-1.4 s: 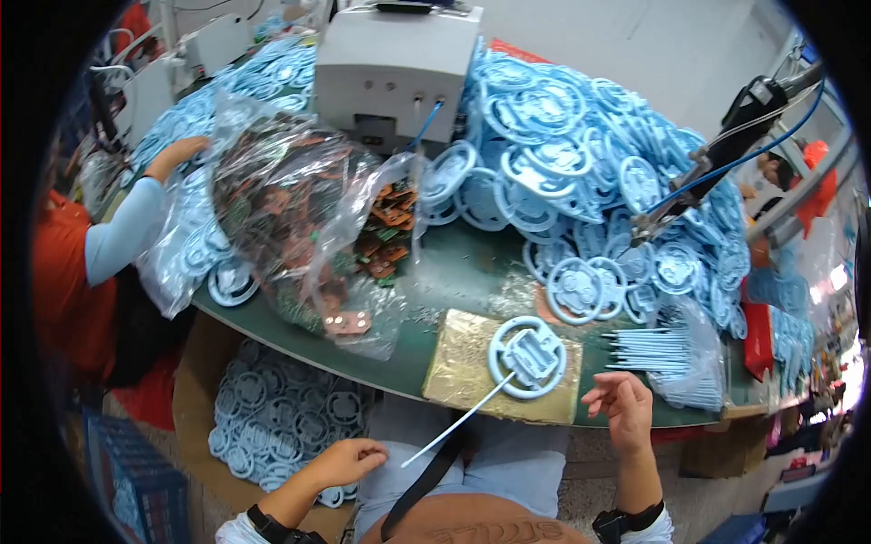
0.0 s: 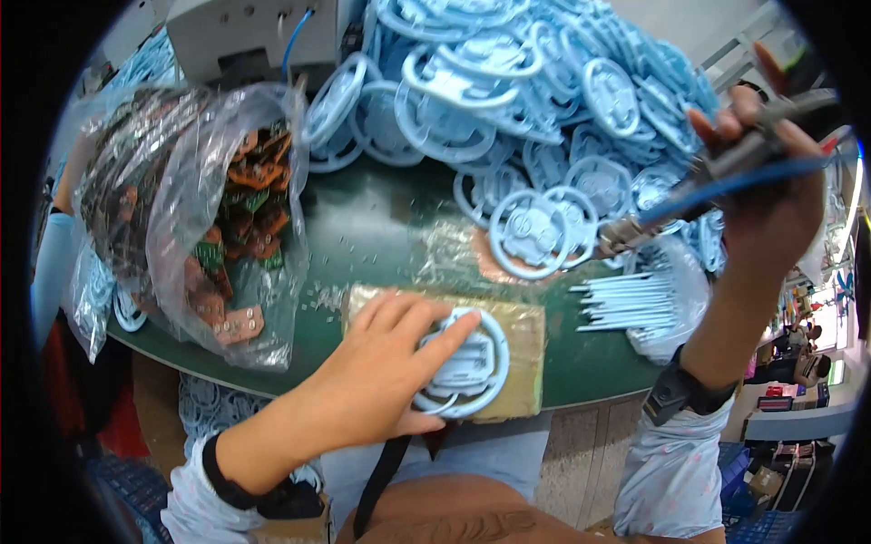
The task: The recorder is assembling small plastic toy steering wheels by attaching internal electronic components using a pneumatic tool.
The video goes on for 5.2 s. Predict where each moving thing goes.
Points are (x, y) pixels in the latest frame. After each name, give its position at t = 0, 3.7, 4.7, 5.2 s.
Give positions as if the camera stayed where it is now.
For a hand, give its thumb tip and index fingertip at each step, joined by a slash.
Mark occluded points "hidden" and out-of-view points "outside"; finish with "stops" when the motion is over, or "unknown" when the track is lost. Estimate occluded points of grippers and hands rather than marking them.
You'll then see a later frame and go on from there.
pneumatic screwdriver: (742, 160) (650, 374) (641, 326) (553, 298)
blue toy steering wheel with antenna: (456, 362) (428, 363) (448, 374) (446, 378)
left hand: (430, 418)/(475, 320) (412, 428)/(466, 379) (429, 424)/(476, 359) (415, 424)/(430, 331)

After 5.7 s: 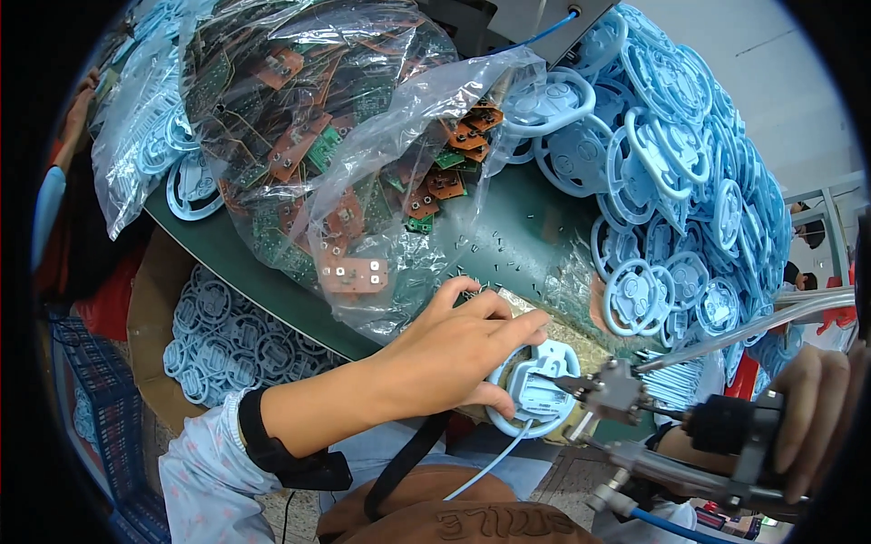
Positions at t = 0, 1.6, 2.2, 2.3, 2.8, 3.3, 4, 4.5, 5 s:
pneumatic screwdriver: (721, 426) (818, 306) (780, 273) stops
blue steering wheel back shell: hidden hidden (747, 353) (747, 353) (665, 322) (665, 330) (610, 370) (605, 401) (605, 401)
orange circuit board: hidden hidden (498, 369) (493, 374) (497, 386) (483, 381) (488, 382) (470, 364) (562, 423)
left hand: (509, 415)/(552, 318) (385, 280)/(379, 273) (502, 381)/(513, 352) (500, 382)/(504, 366) (487, 395)/(497, 384) (473, 385)/(487, 378) (481, 387)/(496, 375) (459, 365)/(470, 354) (545, 429)/(567, 415)

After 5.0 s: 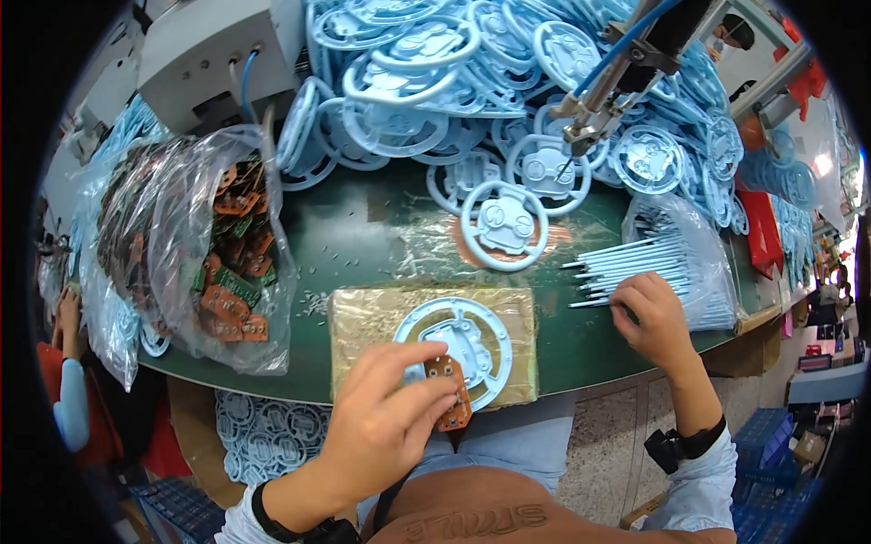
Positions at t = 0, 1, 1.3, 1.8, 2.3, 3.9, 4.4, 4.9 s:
pneumatic screwdriver: (642, 57) (642, 57) (642, 57) (642, 57) (642, 57) (293, 354) (265, 360) (297, 344)
blue steering wheel back shell: (453, 354) (447, 362) (442, 364) (442, 363) (444, 363) (439, 363) (443, 364) (435, 373)
orange circuit board: (448, 392) (431, 403) (430, 409) (437, 406) (452, 368) hidden hidden (455, 374)
thin blue antenna rod: (606, 302) (568, 354) (548, 354) (549, 354) (550, 356) (518, 356) (518, 369) (518, 382)
left hand: (436, 404)/(442, 383) (422, 404)/(430, 389) (426, 412)/(437, 389) (432, 414)/(442, 394) (442, 390)/(456, 372) (462, 405)/(474, 371) (462, 402)/(474, 369) (445, 441)/(441, 388)
right hand: (618, 309)/(618, 305) (553, 357)/(552, 350) (529, 368)/(528, 360) stops

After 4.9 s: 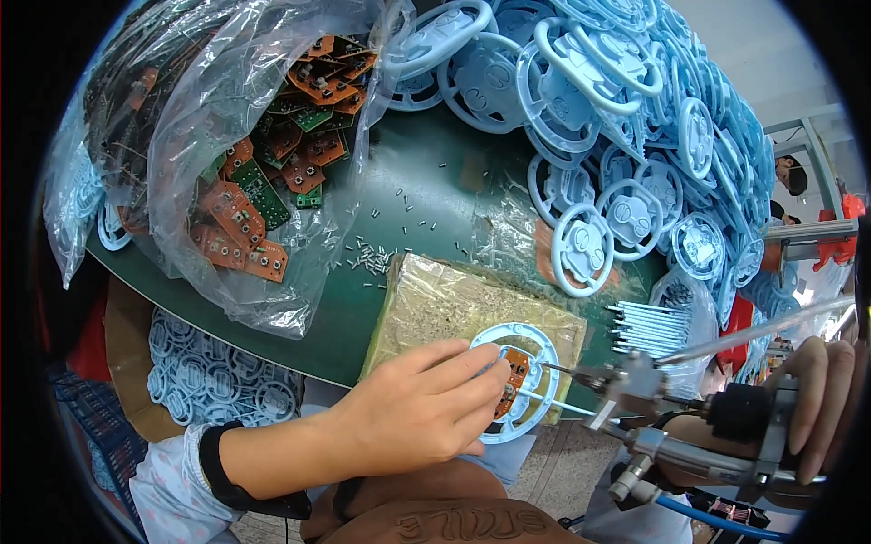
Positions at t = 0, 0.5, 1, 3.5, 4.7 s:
pneumatic screwdriver: (742, 415) (701, 383) (718, 529) (685, 486) (849, 234)
blue steering wheel back shell: (509, 382) (508, 381) (496, 349) (500, 345) (509, 357)
orange circuit board: (509, 382) (509, 380) (496, 351) (499, 348) (524, 363)
thin blue antenna rod: (574, 408) (555, 399) (570, 374) (566, 367) (689, 412)
left hand: (473, 447)/(493, 394) (482, 448)/(496, 394) (481, 421)/(488, 357) (475, 417)/(493, 360) (585, 250)/(553, 248)

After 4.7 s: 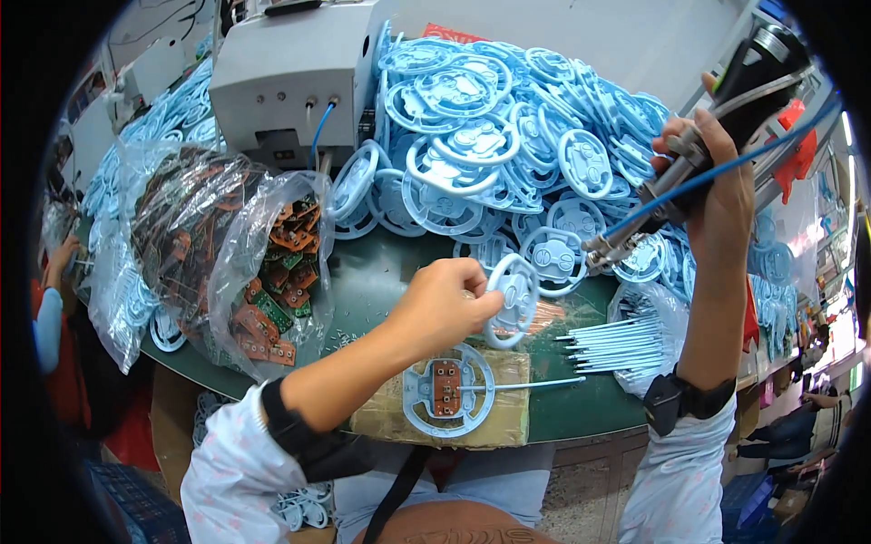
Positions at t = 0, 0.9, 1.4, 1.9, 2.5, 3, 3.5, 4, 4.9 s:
pneumatic screwdriver: (708, 152) (678, 124) (678, 124) (678, 124) (678, 124) (678, 124) (678, 124) (678, 124) (678, 165)
blue steering wheel back shell: (448, 389) (448, 389) (448, 389) (448, 389) (458, 391) (461, 418) (438, 407) (496, 361) (455, 395)
blue steering wheel front cover: (510, 301) (434, 358) (343, 345) (406, 372) (473, 392) (467, 417) (431, 401) (493, 360) (456, 400)
thin blue antenna rod: (524, 385) (524, 385) (524, 385) (524, 385) hidden hidden (508, 385) (474, 428) (420, 485)
left hand: (498, 302)/(476, 309) (412, 414)/(392, 408) (318, 392)/(306, 395) (402, 440)/(384, 427) (428, 391)/(445, 370) (435, 423)/(456, 399) (417, 421)/(414, 380) (435, 386)/(447, 332) (458, 426)/(462, 371)
right hand: (711, 120)/(678, 109) (556, 263)/(563, 263) (562, 267)/(559, 267) (426, 413)/(426, 341) (484, 428)/(466, 381) (483, 456)/(453, 420) (515, 430)/(515, 410) (508, 378)/(508, 357) (697, 135)/(654, 79)

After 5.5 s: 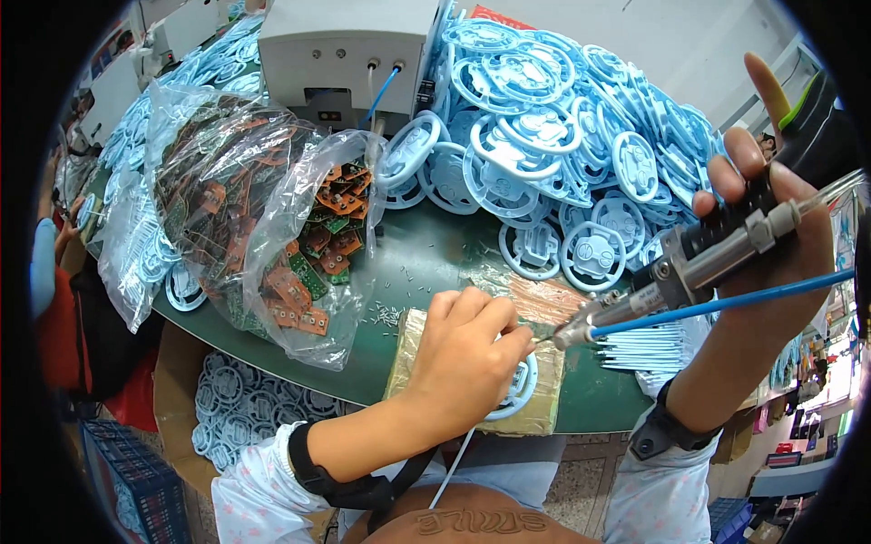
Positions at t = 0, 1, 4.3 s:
pneumatic screwdriver: (742, 224) (693, 360) hidden
blue steering wheel back shell: (495, 377) (492, 371) (467, 374)
blue steering wheel front cover: (498, 381) (496, 375) (472, 378)
left hand: (525, 356)/(514, 349) (516, 444)/(533, 323) (456, 424)/(515, 395)

